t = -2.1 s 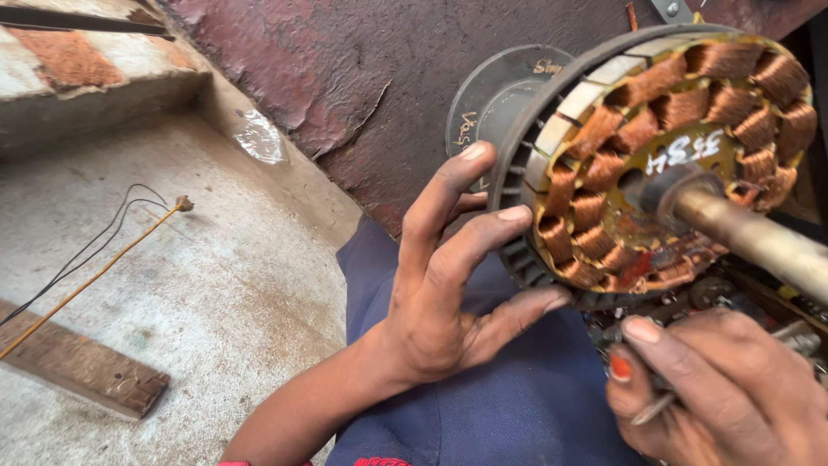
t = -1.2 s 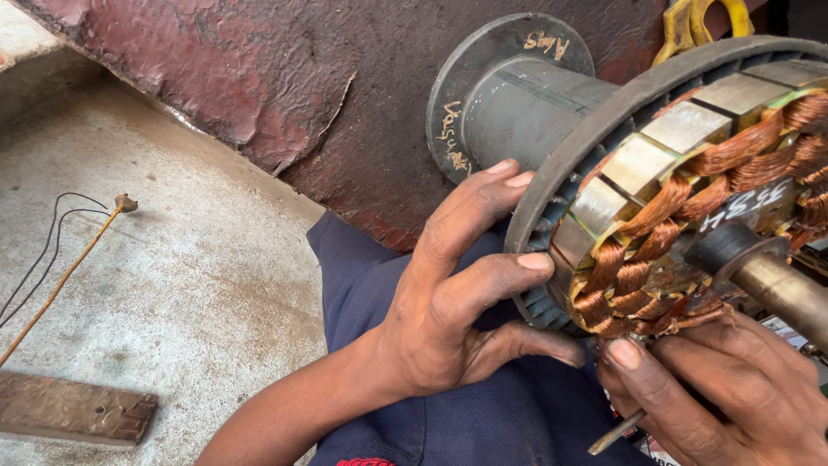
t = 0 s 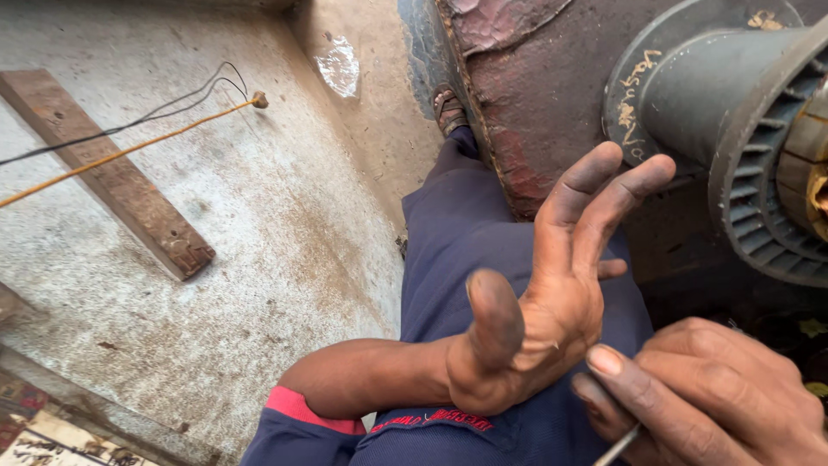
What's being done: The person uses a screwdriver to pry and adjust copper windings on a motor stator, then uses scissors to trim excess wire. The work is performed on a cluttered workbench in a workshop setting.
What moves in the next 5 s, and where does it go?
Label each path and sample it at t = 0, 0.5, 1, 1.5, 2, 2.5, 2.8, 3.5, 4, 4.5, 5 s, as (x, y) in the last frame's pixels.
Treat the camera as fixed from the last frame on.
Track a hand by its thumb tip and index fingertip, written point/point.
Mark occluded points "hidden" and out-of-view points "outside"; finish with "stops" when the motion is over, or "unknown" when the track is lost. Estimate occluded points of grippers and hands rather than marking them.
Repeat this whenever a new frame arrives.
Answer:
copper-wound motor stator with shaft: (807, 168) (807, 168) (807, 168) (807, 168) (807, 168) (807, 168) (807, 168) (807, 168) outside outside outside
green-handled screwdriver: (621, 444) (627, 459) (628, 459) outside outside (811, 450) outside outside outside outside outside
left hand: (459, 278)/(592, 161) (508, 340)/(605, 177) (542, 345)/(614, 172) (586, 414)/(626, 183) (522, 263)/(639, 184) (475, 296)/(512, 192) (432, 247)/(403, 234) (712, 269)/(686, 166) outside outside outside
right hand: (578, 392)/(606, 359) (579, 392)/(611, 364) (588, 404)/(618, 368) (598, 420)/(647, 385) (668, 428)/(730, 414) (724, 460)/(785, 382) outside outside outside outside outside

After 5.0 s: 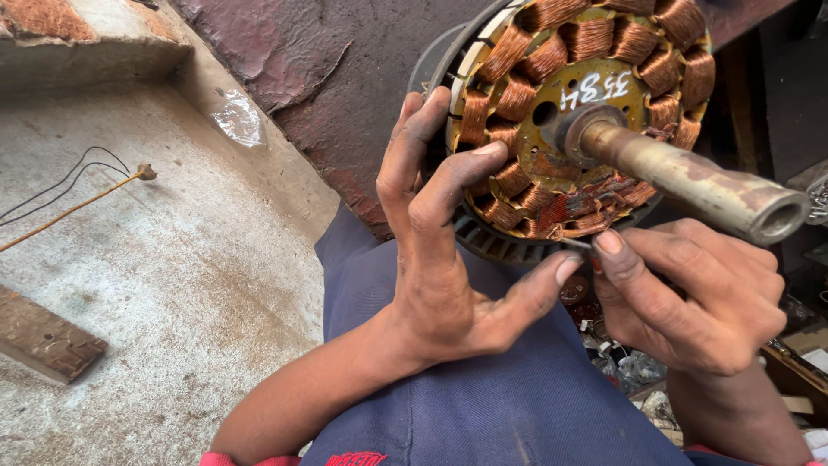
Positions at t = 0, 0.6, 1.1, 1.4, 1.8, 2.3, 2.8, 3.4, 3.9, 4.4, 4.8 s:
green-handled screwdriver: (585, 245) (595, 247) (586, 247) (585, 245) (602, 263) (638, 295) (593, 262) (589, 263) (585, 259) (574, 251) (580, 263)
left hand: (569, 259)/(480, 149) (548, 258)/(479, 148) (562, 261)/(477, 161) (564, 267)/(479, 156) (579, 247)/(488, 147) (560, 252)/(484, 159) (548, 249)/(474, 163) (546, 250)/(470, 165) (541, 249)/(467, 168) (542, 252)/(470, 161) (541, 248)/(469, 160)
right hand: (593, 245)/(598, 227) (608, 253)/(612, 234) (598, 254)/(605, 232) (588, 253)/(601, 235) (600, 254)/(619, 243) (618, 275)/(639, 256) (609, 275)/(614, 251) (605, 274)/(609, 247) (601, 277)/(610, 250) (591, 272)/(603, 246) (612, 289)/(609, 257)

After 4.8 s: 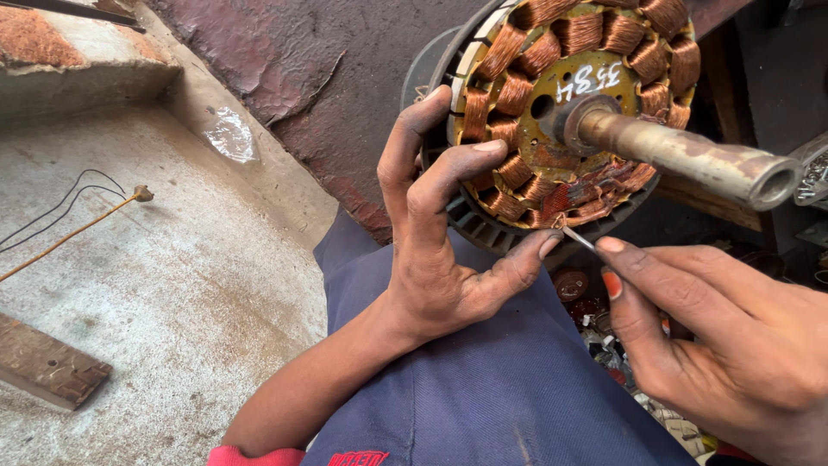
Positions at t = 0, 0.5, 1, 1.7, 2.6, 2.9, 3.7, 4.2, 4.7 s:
green-handled screwdriver: (590, 246) (594, 244) (593, 236) (586, 239) (583, 240) (581, 239) (579, 236) (577, 238) (625, 252)
left hand: (551, 234)/(480, 150) (552, 230)/(483, 148) (552, 231)/(487, 157) (551, 227)/(465, 34) (546, 232)/(469, 28) (554, 229)/(463, 33) (549, 242)/(457, 46) (537, 249)/(562, 259) (554, 267)/(548, 252)
right hand: (623, 269)/(619, 238) (627, 272)/(621, 236) (619, 253)/(618, 235) (620, 263)/(616, 243) (618, 274)/(611, 248) (611, 274)/(612, 258) (592, 245)/(600, 237) (602, 258)/(598, 248) (604, 245)/(627, 219)

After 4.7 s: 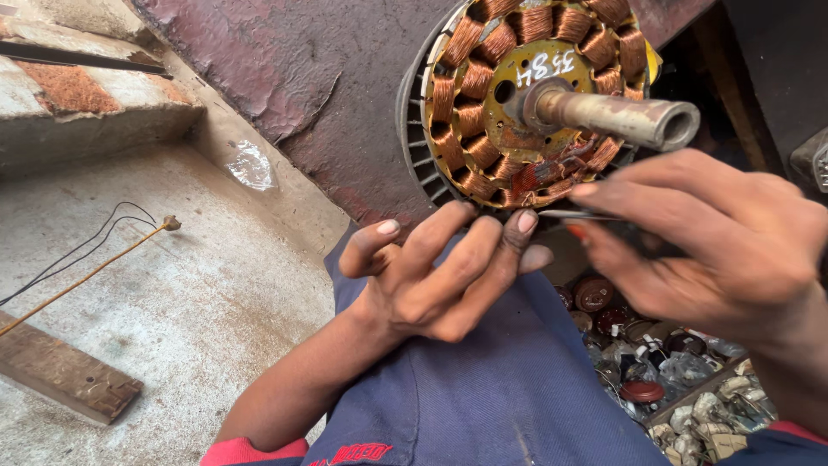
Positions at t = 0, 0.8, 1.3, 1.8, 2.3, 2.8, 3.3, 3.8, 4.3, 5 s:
copper-wound motor stator with shaft: (537, 97) (534, 96) (534, 91) (531, 98) (525, 108) (514, 120) (516, 116) (516, 116) (515, 117) (512, 109)
green-handled screwdriver: (598, 216) (528, 203) (566, 186) (695, 213) (657, 349) (589, 324) (559, 315) (542, 312) (560, 309) (604, 327)
left hand: (533, 236)/(526, 222) (503, 231)/(517, 221) (523, 212)/(468, 145) (520, 222)/(464, 147) (504, 223)/(454, 158) (502, 224)/(438, 170) (494, 223)/(437, 169) (491, 229)/(436, 173) (491, 228)/(432, 169) (497, 220)/(439, 159)
right hand: (580, 213)/(595, 182) (554, 195)/(544, 164) (549, 186)/(559, 157) (619, 225)/(652, 188) (604, 352)/(630, 305) (552, 312)/(572, 272) (518, 296)/(548, 266) (508, 279)/(534, 263) (520, 278)/(539, 259) (543, 232)/(550, 210)

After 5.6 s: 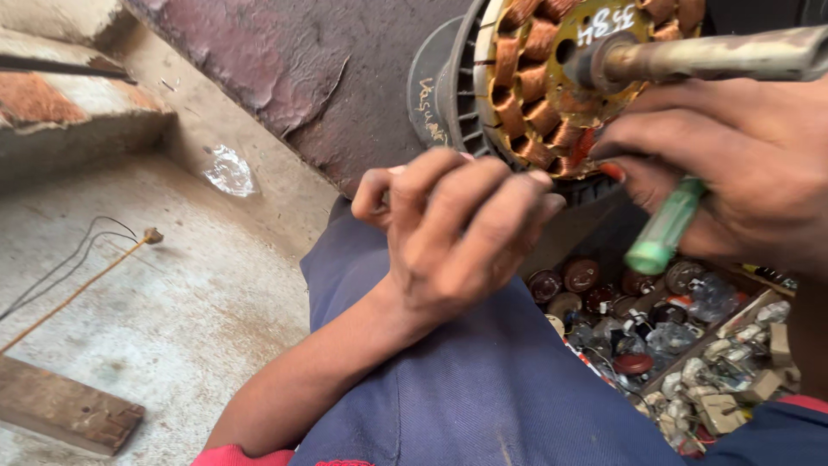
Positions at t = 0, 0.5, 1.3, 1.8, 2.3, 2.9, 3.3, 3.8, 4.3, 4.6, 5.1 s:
copper-wound motor stator with shaft: (589, 62) (613, 59) (636, 23) (636, 23) (636, 23) (636, 23) (619, 45) (648, 41) (642, 40) (642, 36) (634, 37)
green-handled screwdriver: (669, 220) outside outside (763, 176) (710, 219) outside (766, 223) (767, 179) (704, 138) (710, 185) (697, 185)
left hand: (549, 197)/(539, 179) (593, 180)/(592, 178) (641, 129)/(608, 135) (621, 153)/(600, 148) (337, 210)/(317, 213) (611, 180)/(642, 161) (633, 155)/(647, 127) (628, 136)/(643, 112) (653, 113)/(662, 87) (643, 141)/(651, 95) (607, 158)/(649, 29)
right hand: (613, 163)/(609, 127) (683, 144)/(687, 114) (743, 118)/(751, 98) (675, 133)/(692, 103) (641, 141)/(649, 125) outside/(762, 169) (748, 229)/(713, 181) (782, 218)/(744, 153) (709, 141)/(707, 114) (691, 187)/(694, 155) (687, 183)/(688, 150)

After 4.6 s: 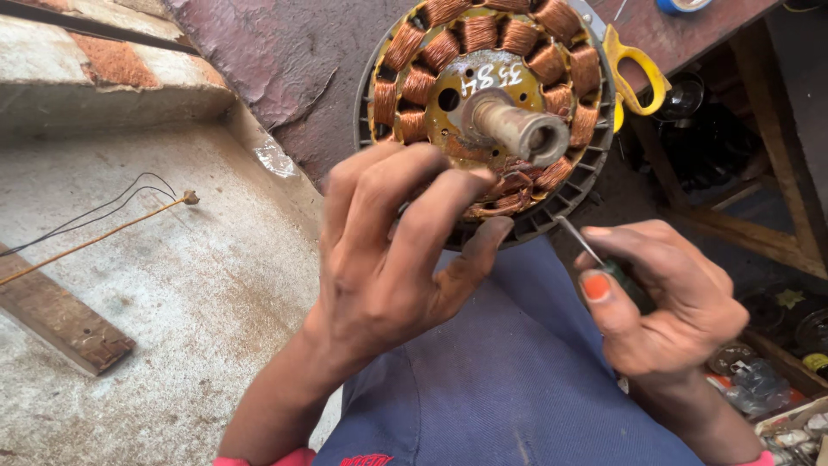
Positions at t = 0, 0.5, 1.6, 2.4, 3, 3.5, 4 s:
copper-wound motor stator with shaft: (485, 106) (490, 104) (438, 129) (433, 123) (437, 112) stops
green-handled screwdriver: (611, 269) (575, 267) (464, 280) (443, 273) (461, 298) (471, 288) (476, 279)
left hand: (501, 211)/(476, 167) (483, 219)/(476, 101) (435, 228)/(426, 207) (423, 234)/(414, 205) (436, 223)/(417, 202) stops
right hand: (590, 267)/(602, 234) (563, 263)/(576, 228) (453, 294)/(486, 264) (432, 286)/(462, 276) (452, 291)/(485, 277) (461, 276)/(489, 262) (471, 265)/(497, 245)

